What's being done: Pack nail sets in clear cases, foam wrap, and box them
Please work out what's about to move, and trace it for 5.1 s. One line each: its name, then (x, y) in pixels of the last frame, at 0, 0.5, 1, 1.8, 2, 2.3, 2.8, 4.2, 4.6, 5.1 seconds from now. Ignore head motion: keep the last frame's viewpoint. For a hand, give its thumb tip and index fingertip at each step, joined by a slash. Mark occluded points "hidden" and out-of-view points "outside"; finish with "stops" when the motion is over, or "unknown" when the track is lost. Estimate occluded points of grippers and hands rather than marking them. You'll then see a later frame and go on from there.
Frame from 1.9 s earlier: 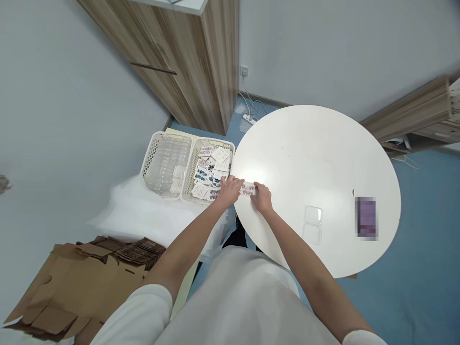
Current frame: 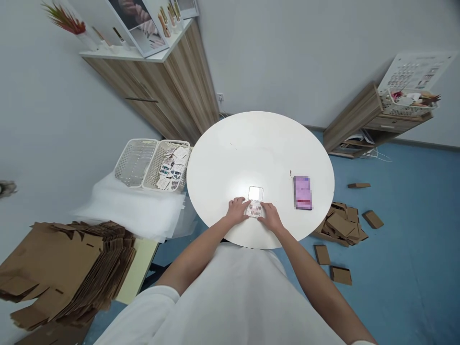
white card of press-on nails: (254, 209) (253, 210) (254, 211) (265, 215) (264, 216) (263, 213) (263, 213) (244, 207) (210, 192) (194, 178)
clear hinged plastic case: (255, 202) (254, 202) (255, 204) (266, 207) (266, 205) (263, 211) (263, 213) (245, 206) (211, 192) (194, 177)
left hand: (248, 217)/(250, 203) (247, 219)/(248, 203) (248, 215)/(251, 208) (257, 215)/(257, 207) (256, 215)/(256, 208) (255, 213)/(256, 207) (258, 218)/(255, 208) (238, 212)/(237, 205) (208, 200)/(207, 192) (195, 187)/(190, 180)
right hand: (260, 218)/(260, 204) (260, 219)/(262, 203) (264, 221)/(263, 206) (276, 202)/(273, 200) (275, 203)/(274, 198) (275, 208)/(273, 203) (275, 210)/(273, 203) (249, 212)/(253, 208) (216, 195)/(220, 192) (201, 182)/(205, 179)

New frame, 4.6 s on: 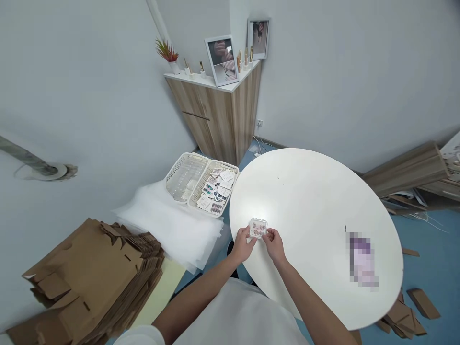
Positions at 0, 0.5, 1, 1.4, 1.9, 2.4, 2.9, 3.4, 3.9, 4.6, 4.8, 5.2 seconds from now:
white card of press-on nails: (258, 229) (239, 207) (238, 201) stops
clear hinged plastic case: (258, 229) (239, 206) (238, 201) stops
white foam wrap sheet: (172, 222) (172, 222) (172, 222) (172, 222) (172, 222) (172, 222) (168, 215) (161, 216) (160, 219) (166, 216) (175, 209) (218, 205)
left hand: (255, 239)/(252, 227) (241, 218)/(234, 207) (240, 217)/(232, 204) (239, 225)/(234, 213) (222, 248)/(222, 240) (193, 243)/(191, 235) (188, 238)/(186, 232) (181, 232)/(185, 234) (180, 235)/(185, 239) (185, 234)/(180, 231) (188, 231)/(186, 230) (225, 232)/(215, 219)
right hand: (264, 235)/(267, 231) (245, 213)/(248, 210) (244, 211)/(246, 205) (248, 218)/(251, 211) (238, 239)/(236, 234) (197, 243)/(197, 232) (192, 240)/(189, 230) (184, 245)/(177, 239) (187, 223)/(189, 219) (199, 213)/(198, 207) (213, 210)/(214, 202) (261, 228)/(257, 223)

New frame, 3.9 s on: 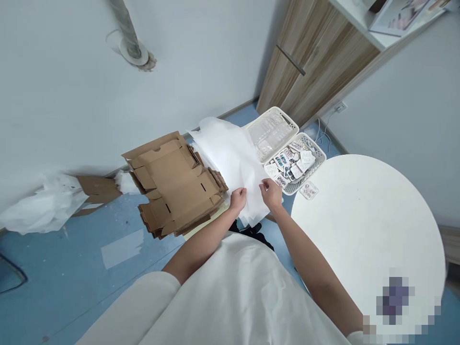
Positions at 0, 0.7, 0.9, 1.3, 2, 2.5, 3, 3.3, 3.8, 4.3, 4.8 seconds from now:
white card of press-on nails: (308, 191) (308, 191) (308, 191) (308, 191) (308, 191) (308, 191) (308, 191) (308, 191) (311, 191) (315, 196) (344, 252)
clear hinged plastic case: (308, 191) (308, 191) (308, 191) (308, 191) (308, 191) (308, 191) (308, 191) (308, 191) (311, 191) (315, 196) (344, 252)
white foam wrap sheet: (234, 165) (242, 166) (254, 165) (296, 185) (333, 240) (345, 241) (345, 240) (350, 248) stops
left hand: (246, 189)/(248, 195) (251, 191)/(243, 185) (256, 191)/(248, 186) (293, 213)/(284, 194) (327, 252)/(336, 237) (318, 265)/(325, 254) (318, 262)/(323, 251) (315, 227)/(314, 213) (308, 205)/(307, 187) (309, 205)/(309, 190) (330, 254)/(336, 241)
right hand: (262, 185)/(262, 182) (290, 186)/(289, 179) (309, 192)/(312, 185) (346, 236)/(340, 227) (344, 295)/(342, 283) (341, 288)/(343, 277) (343, 280)/(341, 273) (334, 249)/(333, 242) (315, 206)/(318, 197) (319, 213)/(321, 201) (347, 273)/(348, 260)

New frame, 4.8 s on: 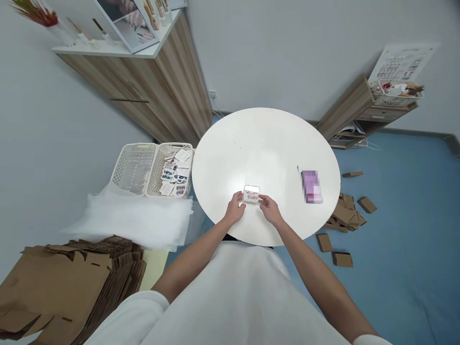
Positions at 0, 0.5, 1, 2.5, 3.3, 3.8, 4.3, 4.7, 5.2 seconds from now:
white card of press-on nails: (251, 195) (264, 209) (264, 209) hidden hidden hidden hidden hidden hidden
clear hinged plastic case: (251, 195) (264, 209) (264, 209) hidden hidden hidden hidden hidden hidden
white foam wrap sheet: (262, 187) (262, 187) (262, 187) (259, 191) (256, 199) stops
left hand: (243, 206)/(242, 193) (254, 219)/(255, 208) (251, 233)/(254, 222) (249, 218)/(255, 216) (251, 232)/(255, 224) (252, 219)/(250, 220) (244, 213)/(243, 211) (240, 214)/(238, 205) (249, 224)/(254, 210)
right hand: (262, 207)/(258, 196) (275, 220)/(270, 213) (266, 235)/(266, 228) (270, 223)/(264, 217) (261, 233)/(262, 227) (262, 215)/(262, 215) (267, 212)/(266, 209) (274, 211)/(276, 205) (260, 225)/(260, 214)

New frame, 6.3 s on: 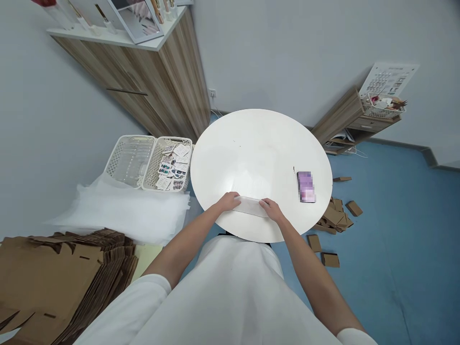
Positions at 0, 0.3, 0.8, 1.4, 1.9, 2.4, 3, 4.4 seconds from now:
left hand: (241, 203)/(241, 200) (231, 199)/(232, 195) (244, 216)/(250, 205) (245, 210)/(243, 210) (232, 201)/(230, 202) (243, 217)/(249, 205) (245, 215)/(246, 213) (250, 223)/(256, 209)
right hand: (261, 203)/(260, 204) (270, 204)/(273, 198) (257, 218)/(256, 207) (258, 212)/(257, 214) (269, 210)/(270, 211) (257, 219)/(256, 208) (259, 220)/(258, 218) (262, 208)/(263, 207)

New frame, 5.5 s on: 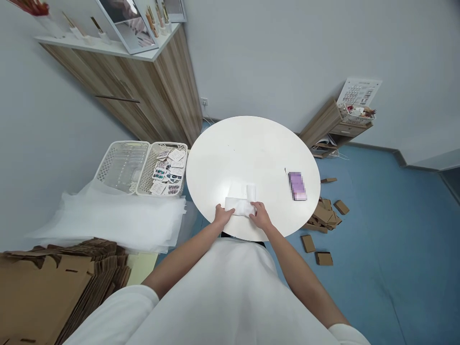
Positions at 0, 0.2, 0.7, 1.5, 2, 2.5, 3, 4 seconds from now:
white foam wrap sheet: (241, 202) (242, 200) (247, 199) (248, 200) (246, 209) (249, 213) (249, 207) (247, 209)
left hand: (233, 208)/(220, 203) (234, 208)/(231, 205) (250, 213)/(252, 212) (246, 213)/(251, 208) (248, 225)/(251, 208) (245, 217)/(244, 212) (242, 208)/(239, 203) (240, 214)/(238, 210)
right hand: (252, 215)/(251, 203) (252, 216)/(251, 203) (255, 211)/(251, 204) (255, 210)/(254, 201) (251, 224)/(247, 209) (255, 212)/(253, 216) (258, 215)/(260, 207) (257, 216)/(260, 211)

